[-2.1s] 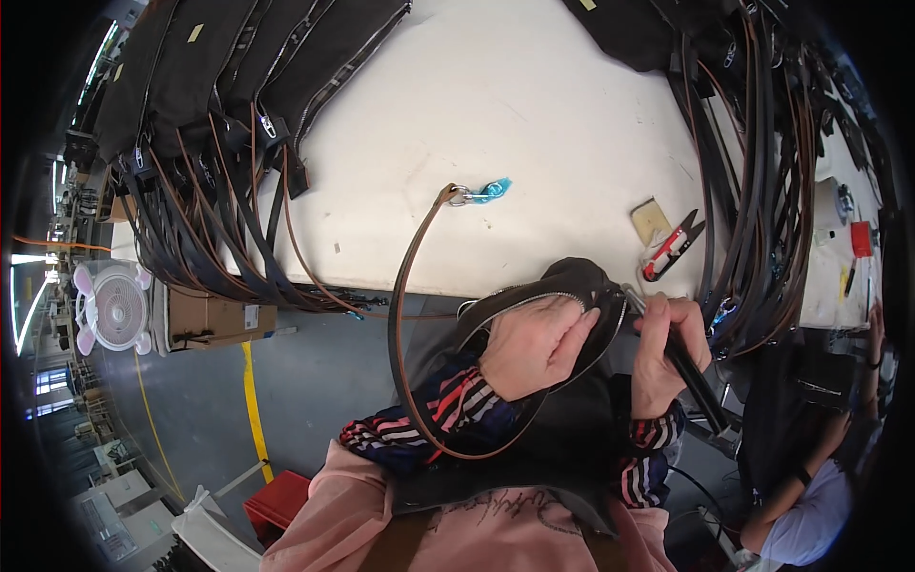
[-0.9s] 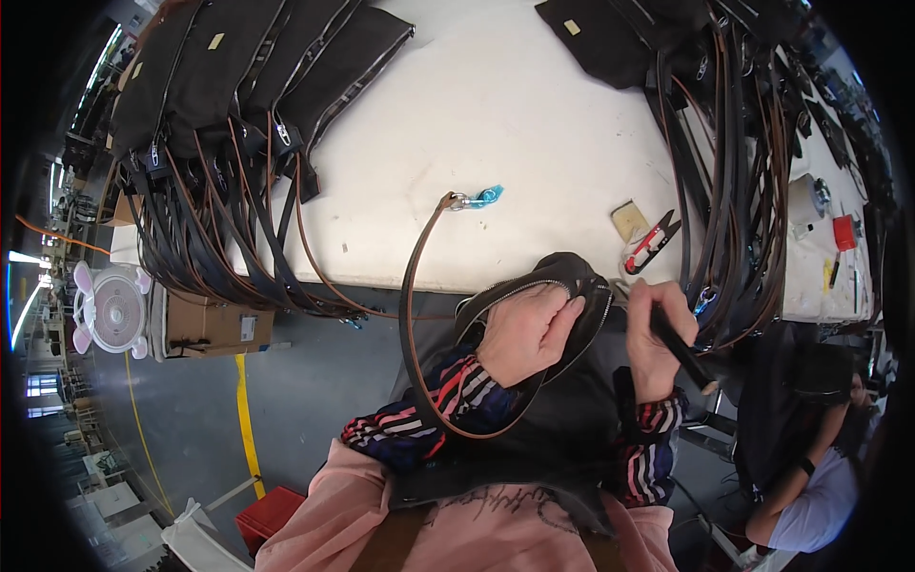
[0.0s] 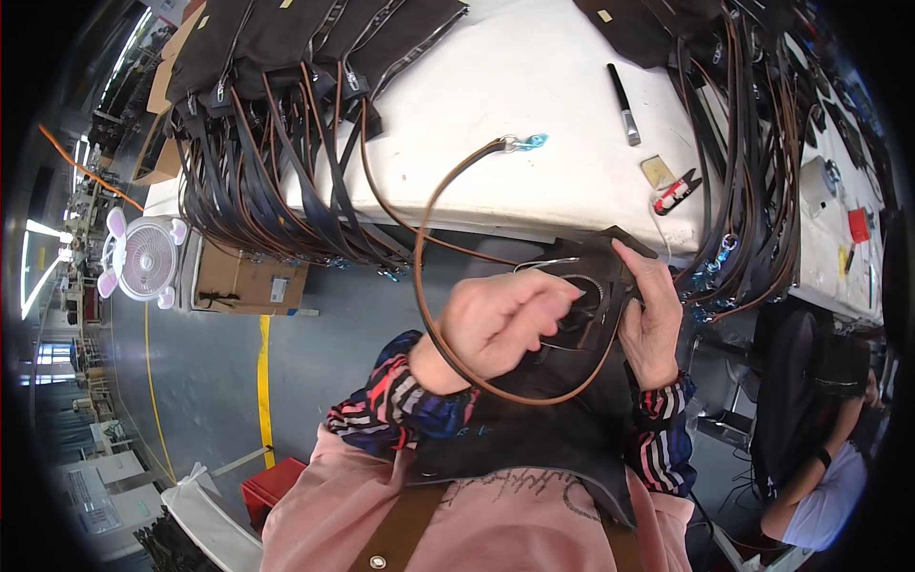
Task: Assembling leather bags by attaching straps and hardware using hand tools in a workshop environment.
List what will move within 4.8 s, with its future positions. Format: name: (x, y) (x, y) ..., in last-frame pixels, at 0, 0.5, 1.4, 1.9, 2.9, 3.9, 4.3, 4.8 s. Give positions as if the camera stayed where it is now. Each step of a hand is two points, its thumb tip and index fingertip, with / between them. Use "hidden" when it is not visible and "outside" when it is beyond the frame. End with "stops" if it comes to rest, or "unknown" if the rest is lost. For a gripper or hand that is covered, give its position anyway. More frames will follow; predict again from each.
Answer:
dark zippered bag with strap: (593, 286) (571, 348) (580, 355) (589, 310) (510, 137) (492, 186) (500, 202) (515, 142)
left hand: (553, 298)/(572, 289) (649, 125)/(658, 174) (546, 327)/(594, 283) (576, 231)/(574, 228) (405, 147)/(409, 141) (566, 171)/(562, 155) (513, 215)/(513, 192) (524, 184)/(525, 159)
right hand: (635, 302)/(619, 247) (591, 333)/(578, 298) (609, 317)/(598, 295) (679, 339)/(666, 325) (633, 199)/(646, 142) (540, 275)/(537, 263) (560, 247)/(560, 237) (544, 205)/(552, 193)

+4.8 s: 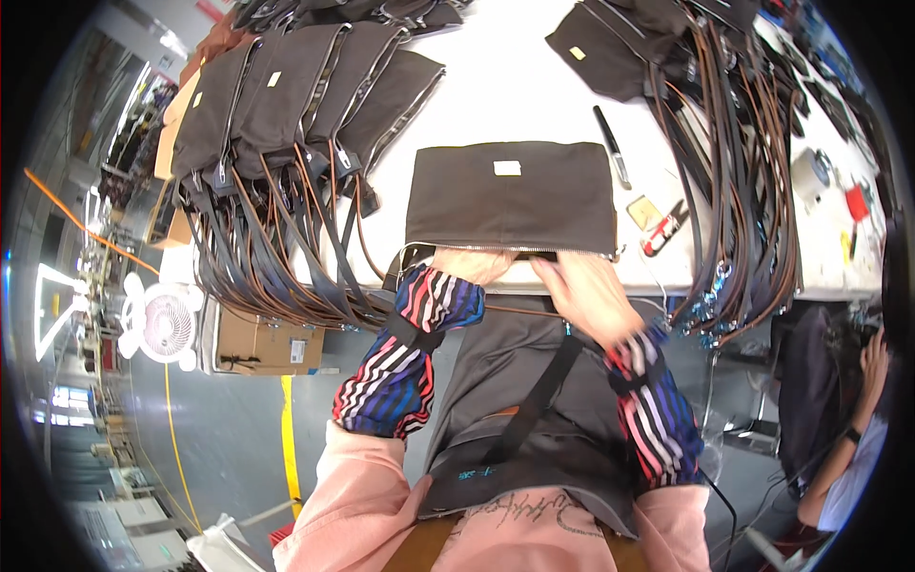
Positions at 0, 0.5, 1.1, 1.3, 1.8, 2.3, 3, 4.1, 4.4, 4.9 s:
dark zippered bag with strap: (512, 197) (512, 199) (535, 169) (560, 213) (582, 218) (611, 224) (600, 245) (598, 217) (585, 217) (572, 226)
left hand: (526, 236)/(524, 211) (537, 273)/(538, 235) (512, 203)/(509, 149) (534, 218)/(544, 183) (563, 180)/(575, 174) (595, 225)/(600, 180) (573, 194)/(586, 158) (561, 170)/(566, 122) (573, 162)/(549, 165) (565, 189)/(562, 184)
right hand: (544, 259)/(551, 245) (624, 256)/(633, 211) (582, 98)/(583, 5) (587, 242)/(593, 191) (589, 250)/(609, 192) (614, 251)/(641, 183) (637, 221)/(634, 166) (606, 212)/(605, 172) (551, 269)/(566, 200) (600, 241)/(607, 190)

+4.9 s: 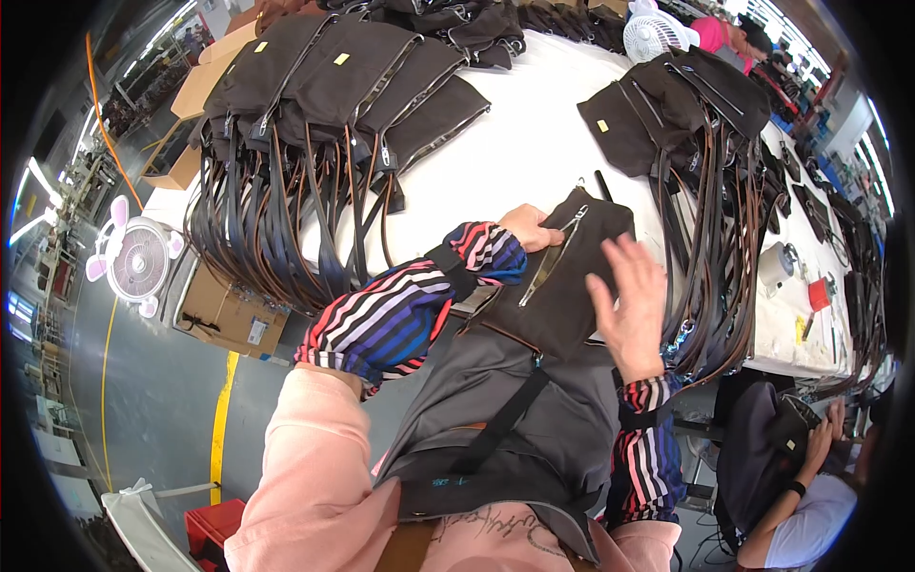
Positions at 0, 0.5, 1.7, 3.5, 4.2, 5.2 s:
dark zippered bag with strap: (560, 272) (568, 288) (519, 255) (362, 8) (315, 47) (318, 56)
left hand: (563, 239)/(560, 235) (538, 308)/(547, 299) (466, 256)/(460, 267) (302, 67)/(303, 57) (320, 52)/(304, 18) (472, 329)/(484, 287)
right hand: (591, 284)/(605, 244) (624, 224)/(615, 214) (569, 222)/(578, 221) (719, 207)/(717, 148) (635, 325)/(635, 303) (761, 183)/(762, 183)

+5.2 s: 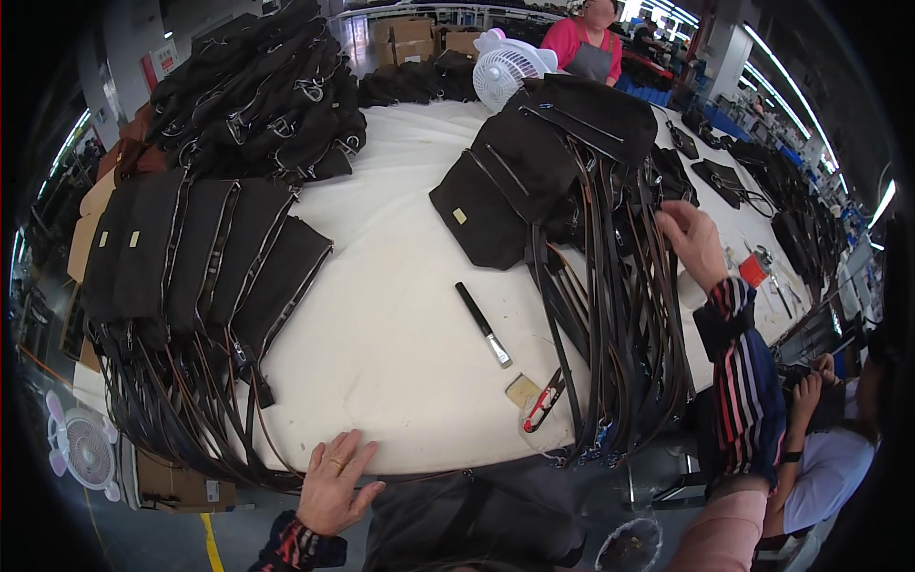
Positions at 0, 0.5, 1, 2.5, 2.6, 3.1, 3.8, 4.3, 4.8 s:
dark zippered bag with strap: (598, 117) (605, 116) (622, 142) (621, 362) (621, 366) (349, 429) (293, 467) (380, 418) (411, 401)
left hand: (383, 493)/(380, 453) (398, 473)/(381, 433) (404, 468)/(390, 431) (511, 501)/(518, 478) (528, 479)/(540, 460) (399, 539)/(426, 522) (334, 570)/(371, 517) (468, 460)/(498, 434) (491, 424)/(492, 415)
right hand: (662, 217)/(664, 212) (652, 161)/(658, 164) (664, 184)/(668, 210) (635, 422)/(618, 429) (626, 414)/(609, 421) (432, 523)/(415, 469) (391, 571)/(385, 532) (515, 478)/(510, 455) (525, 437)/(529, 425)

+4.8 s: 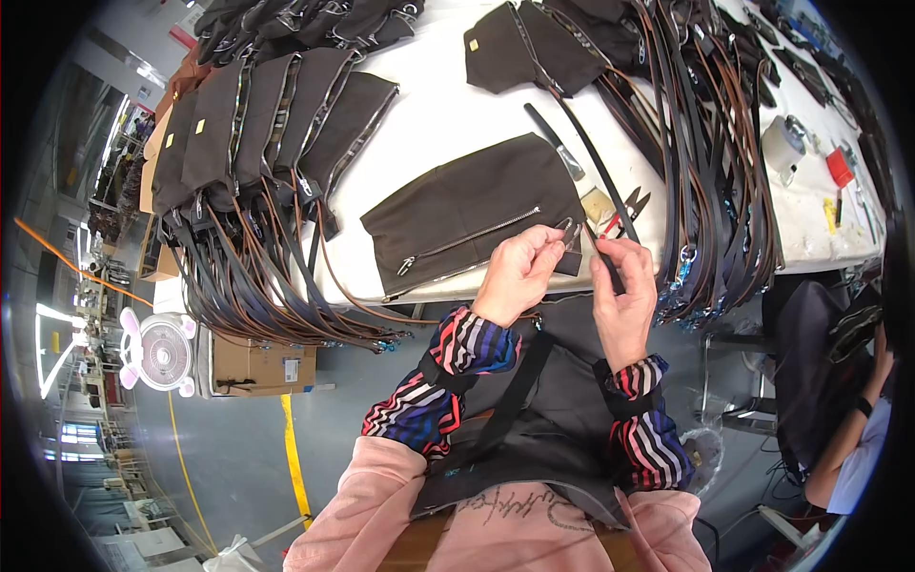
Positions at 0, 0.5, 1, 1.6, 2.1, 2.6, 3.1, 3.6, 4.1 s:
left hand: (560, 248)/(563, 241) (563, 257)/(569, 243) (568, 278)/(577, 238) (570, 280)/(575, 246) (553, 252)/(552, 250) (557, 248)/(558, 256) (564, 241)/(558, 253) stops
right hand: (597, 265)/(602, 250) (579, 266)/(588, 257) (588, 265)/(594, 258) (595, 268)/(599, 268) (576, 242)/(575, 235) (595, 257)/(594, 246) (601, 280)/(580, 249) (599, 280)/(581, 254) (610, 244)/(611, 240)

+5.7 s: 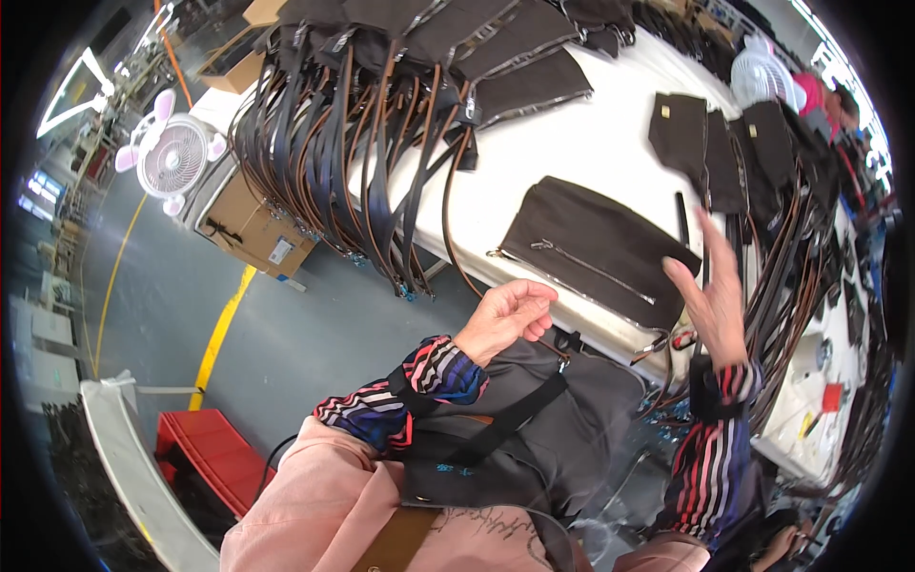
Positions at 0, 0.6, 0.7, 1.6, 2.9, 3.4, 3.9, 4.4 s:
dark zippered bag with strap: (598, 255) (644, 270) (656, 277) (650, 281) (565, 463) (574, 456) (573, 462) (582, 463)
left hand: (548, 303)/(557, 300) (647, 248)/(648, 228) (660, 266)/(661, 242) (649, 269)/(676, 213) (579, 475)/(571, 477) (587, 471)/(574, 456) (583, 471)/(585, 463) (587, 476)/(586, 474)
right hand: (683, 274)/(705, 237) (676, 325)/(684, 312) (681, 331)/(711, 308) (671, 284)/(683, 266) (592, 473)/(605, 460) (599, 468)/(614, 459) (603, 468)/(612, 458) (616, 492)/(630, 468)

